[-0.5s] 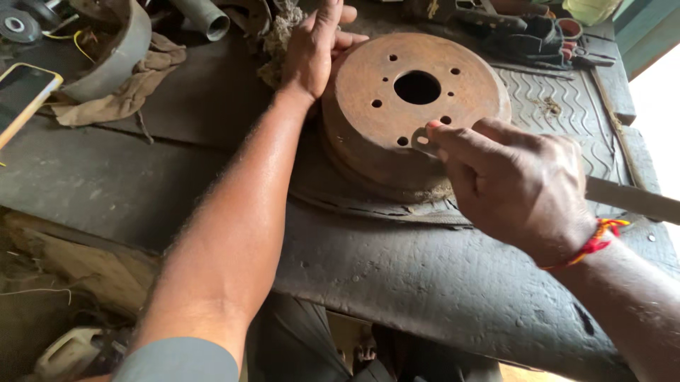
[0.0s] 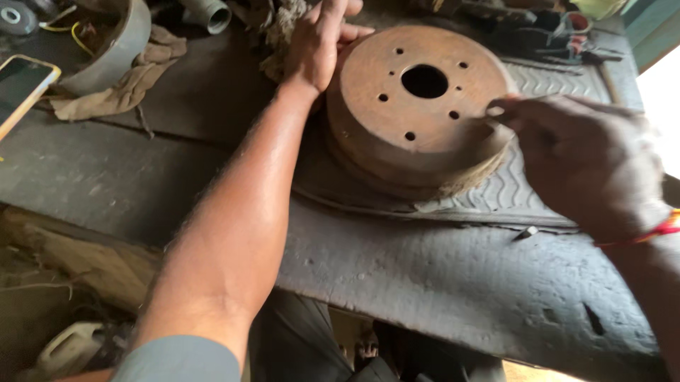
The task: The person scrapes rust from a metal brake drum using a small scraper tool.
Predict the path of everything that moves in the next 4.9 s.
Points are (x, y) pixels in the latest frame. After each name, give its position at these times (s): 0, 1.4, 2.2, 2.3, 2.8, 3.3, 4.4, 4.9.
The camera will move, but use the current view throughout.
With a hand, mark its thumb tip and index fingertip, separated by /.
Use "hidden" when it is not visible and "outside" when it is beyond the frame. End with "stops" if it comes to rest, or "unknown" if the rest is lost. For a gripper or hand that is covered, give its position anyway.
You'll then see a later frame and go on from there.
rusty metal brake drum: (421, 106) (416, 104) (418, 107) (419, 108) (420, 96) (407, 101) (422, 79) (427, 77)
long flat metal scraper blade: (501, 119) (506, 100) (537, 73) (575, 59) (575, 75) (531, 123) (555, 80) (537, 99)
left hand: outside/(353, 3) outside outside outside outside outside outside outside
right hand: (506, 108)/(489, 110) (526, 86)/(501, 87) (554, 67)/(538, 54) (584, 67)/(577, 42) (566, 90)/(571, 63) (488, 154)/(518, 85) (547, 72)/(571, 67) (534, 97)/(561, 98)

